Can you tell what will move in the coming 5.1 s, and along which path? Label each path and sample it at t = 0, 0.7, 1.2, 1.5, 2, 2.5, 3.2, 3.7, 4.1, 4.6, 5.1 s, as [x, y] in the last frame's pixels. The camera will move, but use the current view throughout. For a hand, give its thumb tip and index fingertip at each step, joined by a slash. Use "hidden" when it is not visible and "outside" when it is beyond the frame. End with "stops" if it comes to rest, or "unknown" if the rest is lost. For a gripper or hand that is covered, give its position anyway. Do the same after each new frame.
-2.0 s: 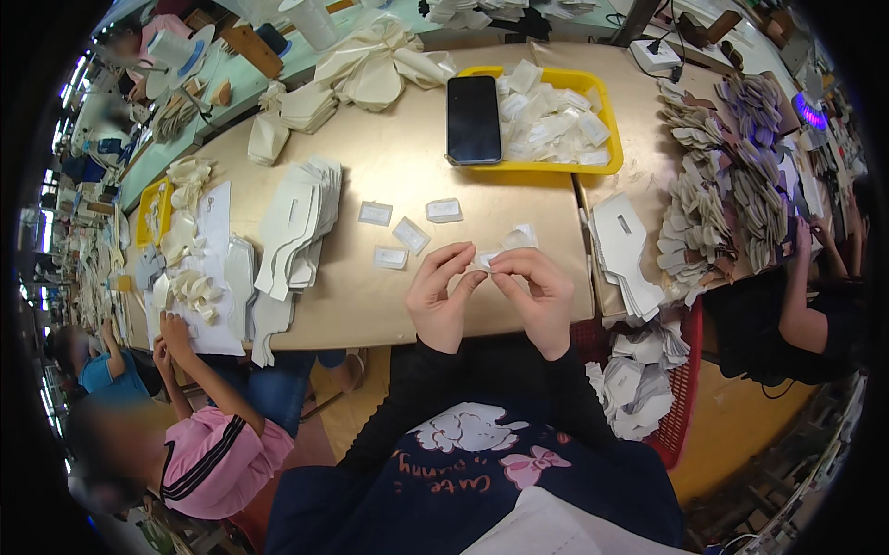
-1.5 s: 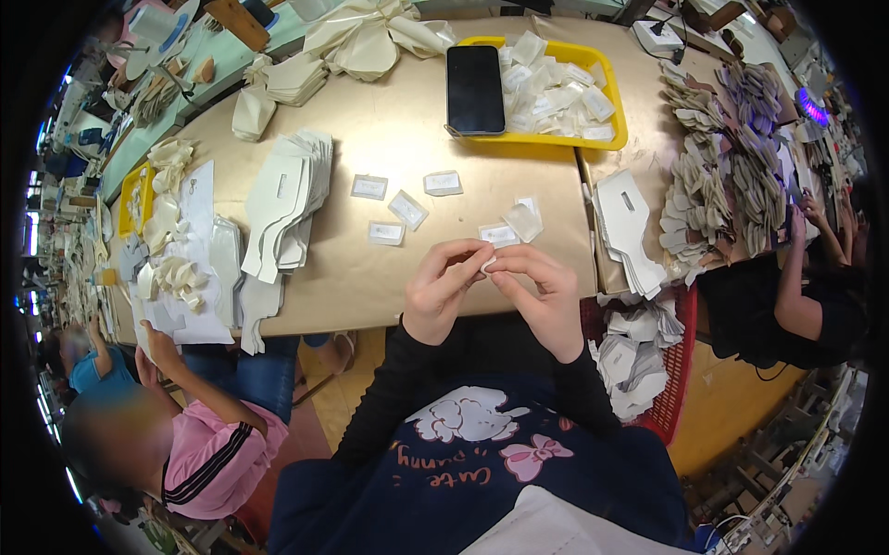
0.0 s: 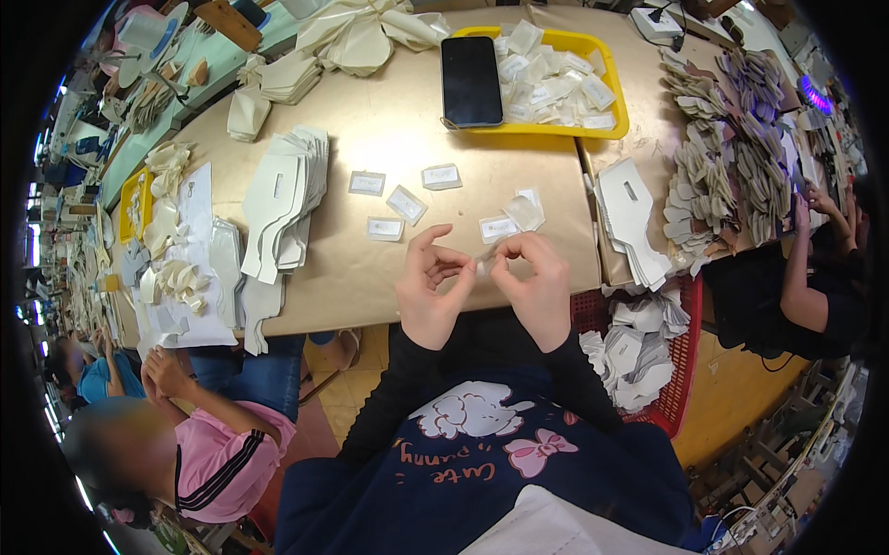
small translucent label: [481, 266] [364, 272] stops
small translucent label: [522, 212] [522, 212] [532, 214] [560, 226] [482, 237] [443, 240] [494, 273] [488, 256] [494, 257] [489, 268] [478, 263]
small translucent label: [529, 198] [529, 198] [535, 198] [562, 218] [499, 231] [498, 189] stops
left hand: [470, 267]/[449, 225] [345, 271]/[337, 256] [495, 252]/[499, 238] [502, 251]/[508, 234] [453, 233]/[454, 225] [425, 241]/[428, 226] [486, 284]/[495, 262] [464, 267]/[483, 242] [469, 276]/[490, 250] [480, 275]/[486, 258] [457, 255]/[450, 229]
right hand: [495, 261]/[501, 255] [579, 218]/[578, 212] [533, 220]/[533, 212] [567, 227]/[566, 219] [502, 255]/[501, 212] [509, 195]/[512, 165] [486, 274]/[511, 244] [498, 270]/[491, 263] [498, 270]/[495, 271] [493, 277]/[495, 275] [500, 265]/[503, 274]

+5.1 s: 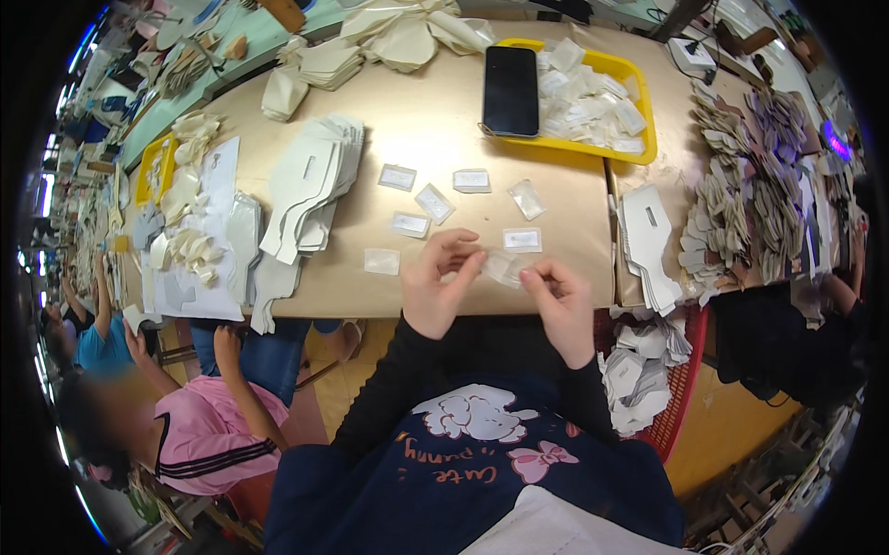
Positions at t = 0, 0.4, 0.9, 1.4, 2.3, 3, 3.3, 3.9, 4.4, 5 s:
small translucent label: [500, 268] [422, 160] stops
small translucent label: [526, 200] [526, 200] [536, 215] [539, 280] [530, 269] [534, 273] [518, 275] [412, 216] [440, 229] [492, 243]
left hand: [480, 258]/[477, 232] [404, 150]/[392, 119] [526, 209]/[522, 194] [522, 285]/[537, 259] [501, 283]/[523, 259] [518, 290]/[529, 265] [500, 276]/[496, 245] [378, 223]/[362, 203] [404, 237]/[404, 216] [459, 259]/[469, 253]
right hand: [520, 273]/[522, 282] [620, 285]/[631, 290] [579, 285]/[580, 262] [540, 273]/[530, 275] [527, 286]/[526, 280] [530, 281]/[527, 282] [527, 282]/[530, 281] [671, 285]/[663, 290] [660, 274]/[668, 266] [666, 298]/[670, 295]

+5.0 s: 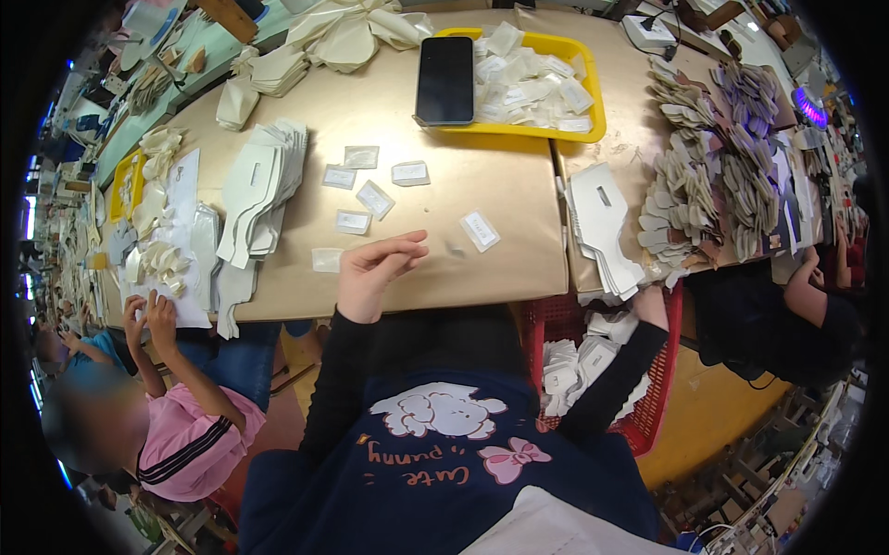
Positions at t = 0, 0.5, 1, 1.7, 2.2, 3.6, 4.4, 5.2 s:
small translucent label: [430, 234] [475, 243] [478, 242] [460, 285] [454, 270] [431, 249] [434, 248] [426, 246]
white fabric piece with slot: [601, 215] [601, 215] [601, 215] [601, 215] [601, 215] [633, 225] [498, 263] [436, 292]
left hand: [402, 253]/[412, 246] [462, 260]/[457, 236] [470, 250]/[461, 239] [435, 280]/[448, 287] [437, 273]/[427, 234] [456, 308]/[442, 254] [455, 287]/[441, 242] [391, 272]/[391, 248]
right hand: [637, 282]/[641, 279] [636, 297]/[633, 284] [652, 291]/[657, 284] [615, 272]/[609, 249] [467, 274]/[463, 266] [651, 238]/[656, 230] [524, 239]/[516, 230] [456, 275]/[455, 254]

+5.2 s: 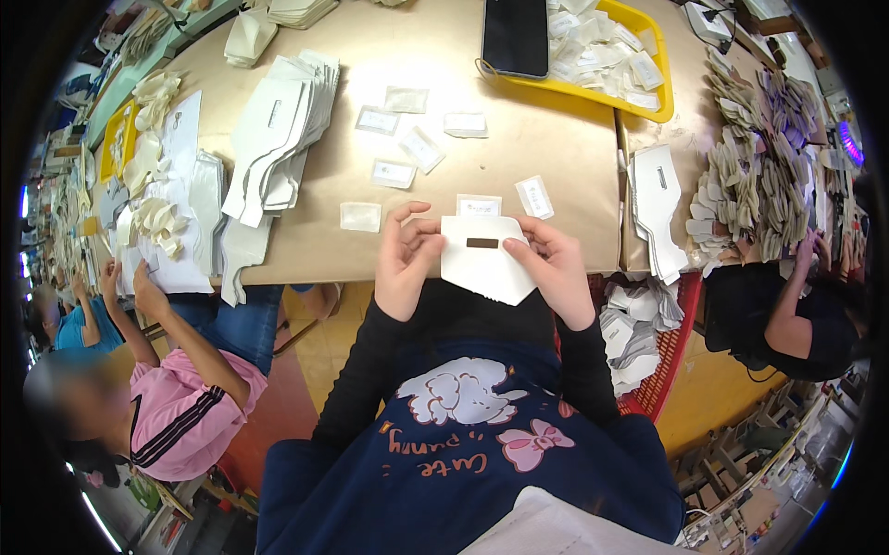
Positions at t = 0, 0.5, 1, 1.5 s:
white fabric piece with slot: [485, 259] [485, 227] stops
left hand: [435, 234]/[434, 206] [455, 221]/[452, 203] stops
right hand: [507, 242]/[505, 218] [511, 221]/[512, 212] [509, 220]/[512, 212] unknown

